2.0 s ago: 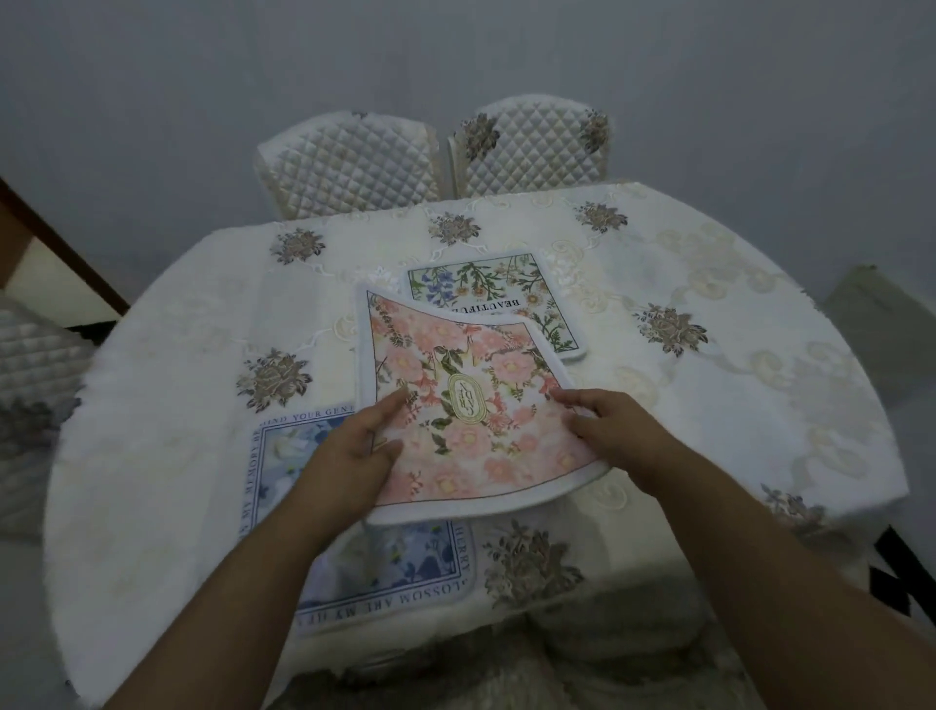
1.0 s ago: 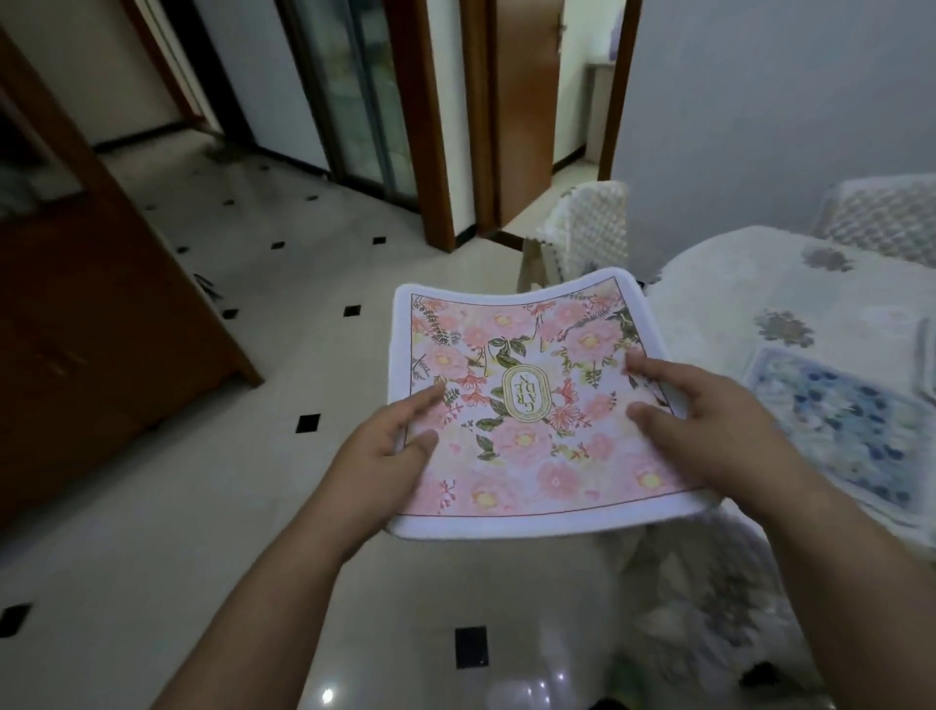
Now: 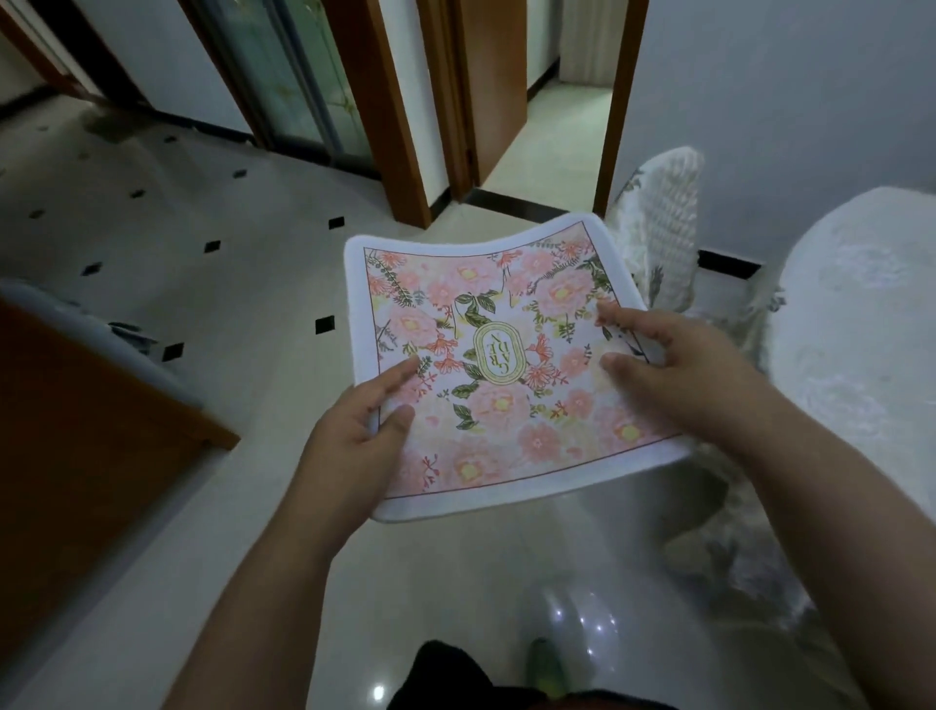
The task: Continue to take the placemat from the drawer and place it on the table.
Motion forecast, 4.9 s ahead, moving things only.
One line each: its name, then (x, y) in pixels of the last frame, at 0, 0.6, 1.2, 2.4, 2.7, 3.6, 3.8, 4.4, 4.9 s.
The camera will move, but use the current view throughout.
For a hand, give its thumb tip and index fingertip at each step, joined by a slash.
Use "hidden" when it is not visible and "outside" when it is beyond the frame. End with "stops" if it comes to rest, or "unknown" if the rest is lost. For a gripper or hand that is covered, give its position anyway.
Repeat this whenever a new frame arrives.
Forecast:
pink floral placemat: (500, 354) (555, 142) (734, 112) (893, 308) stops
left hand: (403, 407)/(417, 360) (483, 137)/(504, 109) (669, 79)/(705, 57) (836, 246)/(878, 254) (837, 251)/(878, 260) (854, 274)/(893, 272) (895, 276)/(935, 276) (924, 291)/outside (908, 295)/outside
right hand: (607, 353)/(598, 302) (617, 169)/(637, 138) (760, 159)/(803, 135) (831, 351)/(868, 363) (829, 356)/(865, 369) (826, 317)/(865, 345) (874, 333)/(886, 345) (934, 348)/outside (935, 361)/outside

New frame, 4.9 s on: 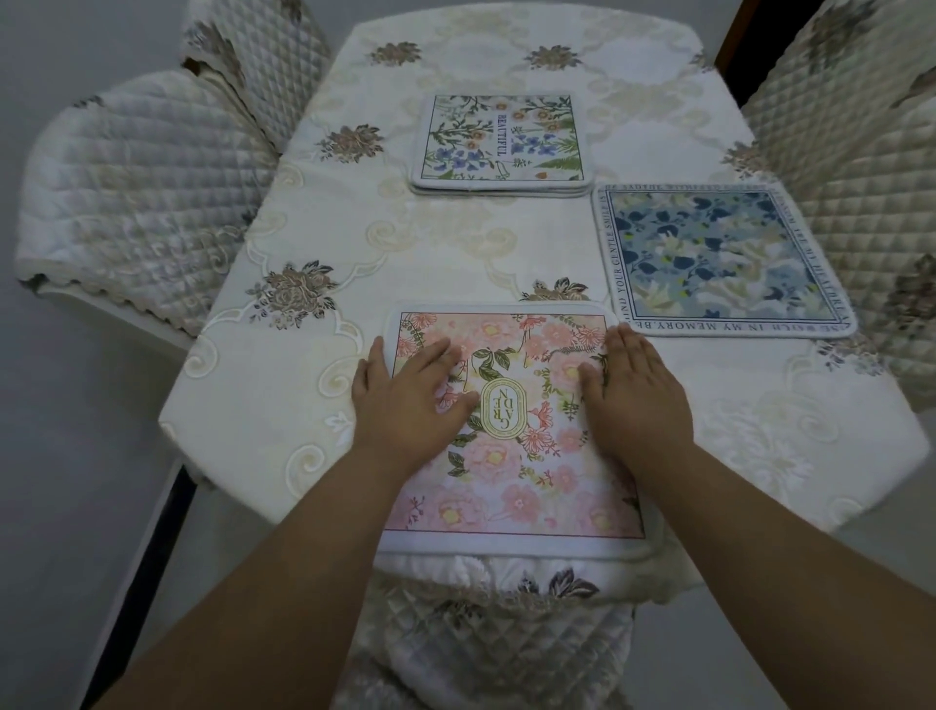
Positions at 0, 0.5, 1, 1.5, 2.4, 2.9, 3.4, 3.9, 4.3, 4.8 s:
left hand: (475, 392)/(454, 343) (459, 381)/(440, 338) (374, 453)/(359, 369) unknown
right hand: (590, 364)/(618, 330) (555, 447)/(584, 392) (558, 442)/(571, 373) unknown

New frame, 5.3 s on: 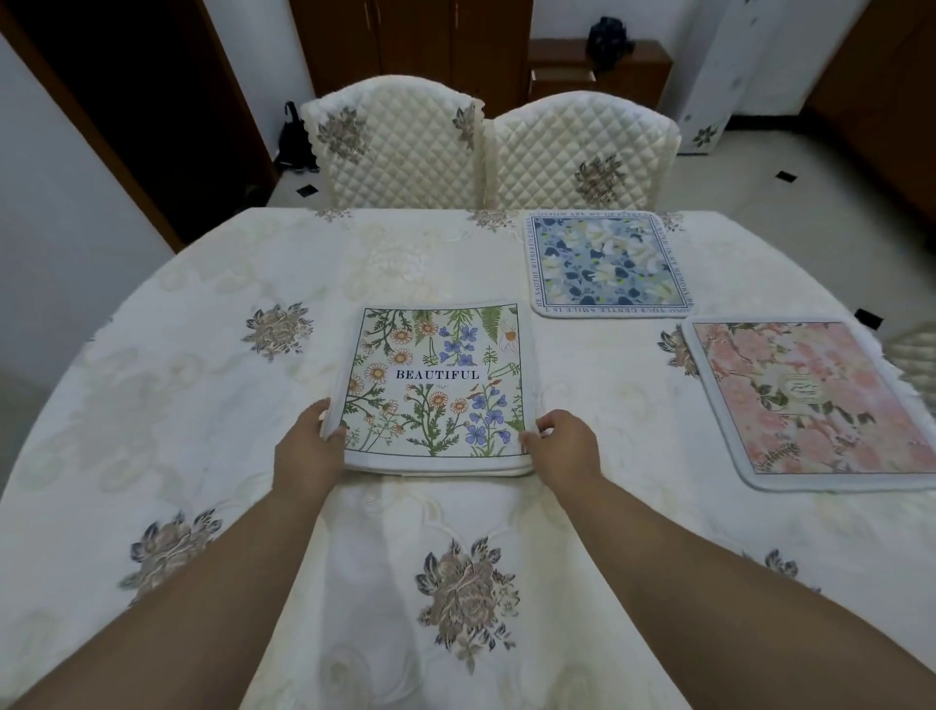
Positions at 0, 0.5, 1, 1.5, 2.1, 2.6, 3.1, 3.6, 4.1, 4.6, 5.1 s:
wildflower placemat with BEAUTIFUL in capitals: (437, 378) (463, 394) (647, 538) (658, 545) (649, 546) stops
white placemat with corner flowers and cursive Beautiful: hidden (455, 391) (455, 391) (455, 391) (448, 387) (426, 378) (412, 371) stops
left hand: (340, 428)/(328, 408) (367, 448)/(353, 437) (573, 602)/(561, 536) (567, 490)/(552, 458) (536, 472)/(547, 426) (530, 448)/(528, 429) (587, 545)/(572, 494) (611, 613)/(584, 546) (620, 465)/(593, 419) (555, 485)/(528, 436) (337, 417)/(292, 390)
right hand: (524, 435)/(534, 432) (572, 430)/(561, 436) (813, 625)/(794, 575) (803, 618)/(806, 607) (790, 617)/(791, 603) (796, 617)/(792, 601) (781, 624)/(773, 597) (744, 627)/(762, 563) (651, 462)/(661, 420) (665, 450)/(695, 421) (459, 419)/(489, 404)

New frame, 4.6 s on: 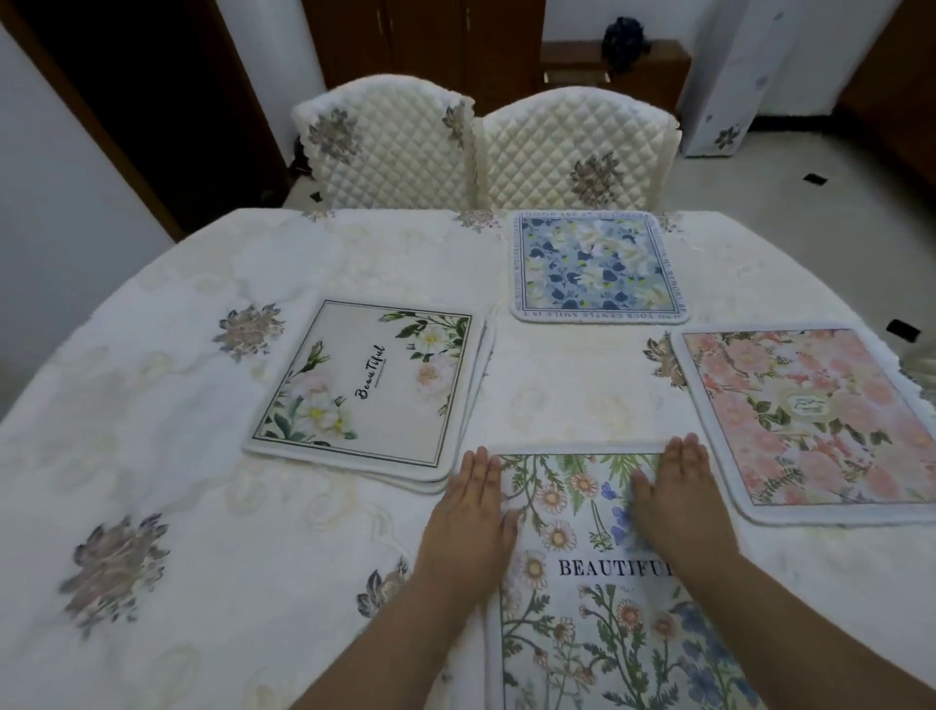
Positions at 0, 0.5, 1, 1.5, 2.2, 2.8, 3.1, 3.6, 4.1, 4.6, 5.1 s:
white placemat with corner flowers and cursive Beautiful: (371, 375) (368, 374) (378, 355) (383, 361) (284, 587) (298, 527) (296, 538) (306, 527) stops
left hand: (514, 502)/(489, 447) (294, 420)/(253, 392) (282, 391)/(284, 374) (279, 396)/(281, 381) (116, 651)/(125, 634) (136, 576)/(156, 554) (125, 597)/(130, 587) (188, 660)/(200, 586) (262, 487)/(265, 435) (255, 448)/(239, 407) (302, 382)/(301, 379)
right hand: (640, 468)/(677, 437) (413, 427)/(452, 411) (444, 392)/(457, 344) (468, 431)/(475, 409) (373, 709)/(378, 656) (364, 639)/(374, 588) (353, 670)/(377, 617) (260, 682)/(295, 608) (321, 492)/(360, 448) (393, 455)/(419, 427) (461, 412)/(466, 397)

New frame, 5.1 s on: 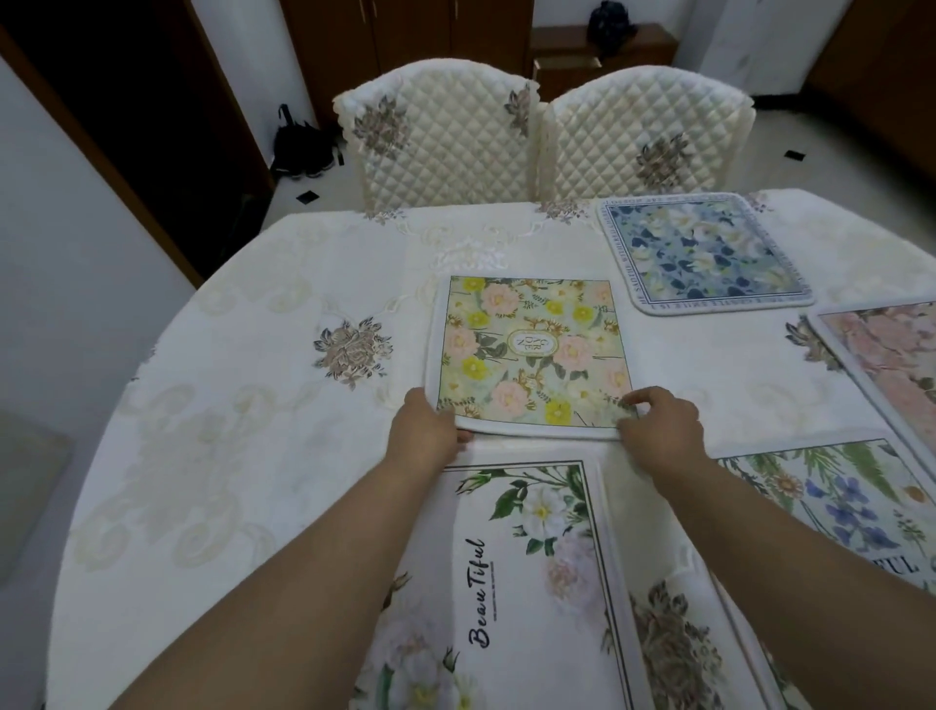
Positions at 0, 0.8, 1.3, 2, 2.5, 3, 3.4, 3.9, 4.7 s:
green placemat with yellow and peach flowers: (532, 345) (493, 346) (493, 346) (493, 346) (493, 346) (493, 346) (493, 346) (493, 346) (494, 331)
left hand: (445, 405)/(434, 401) (5, 698)/(32, 611) outside outside outside/(2, 73) outside (317, 27)/(353, 32) (396, 56)/(427, 71) (450, 170)/(468, 191)
right hand: (627, 421)/(624, 403) (217, 637)/(289, 534) outside outside (92, 119)/(158, 111) (229, 80)/(280, 91) (345, 133)/(377, 158) (360, 157)/(365, 196) (422, 275)/(429, 284)

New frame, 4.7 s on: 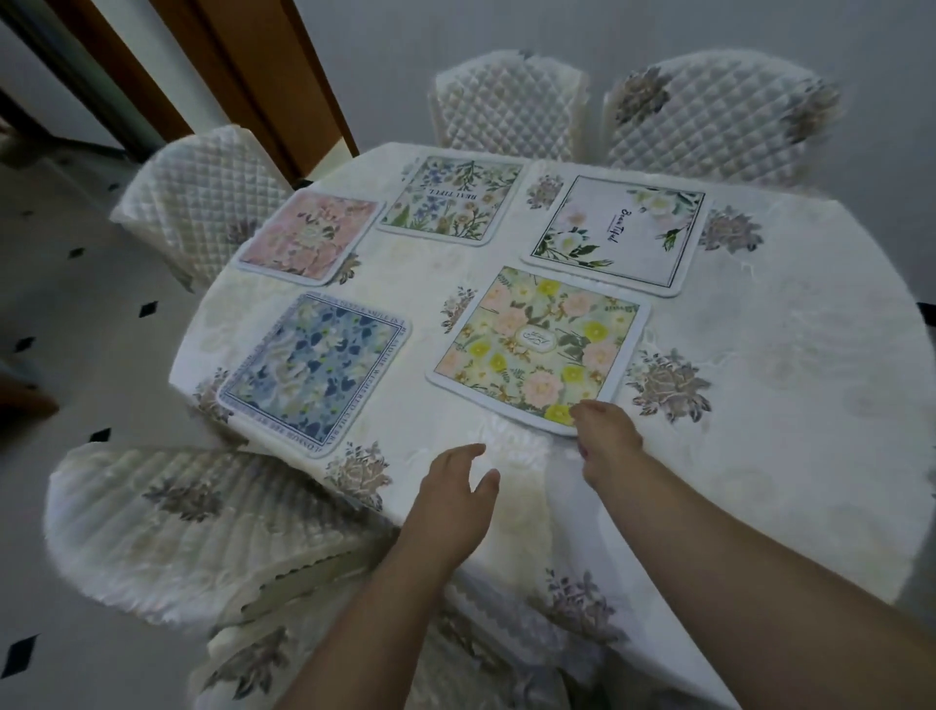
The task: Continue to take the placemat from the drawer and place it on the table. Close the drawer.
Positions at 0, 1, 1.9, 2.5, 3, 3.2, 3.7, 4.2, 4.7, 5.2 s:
green placemat with yellow and peach flowers: (537, 340) (560, 458) (560, 459) (560, 459) (560, 459) (560, 459) (560, 459) (560, 459) hidden hidden
left hand: (494, 467)/(486, 441) (445, 503)/(436, 461) (589, 414)/(595, 381) (543, 387)/(519, 364) (313, 419)/(362, 266) unknown
right hand: (577, 406)/(572, 405) (623, 589)/(639, 560) (597, 415)/(624, 385) (652, 429)/(689, 401) (518, 413)/(703, 232) unknown

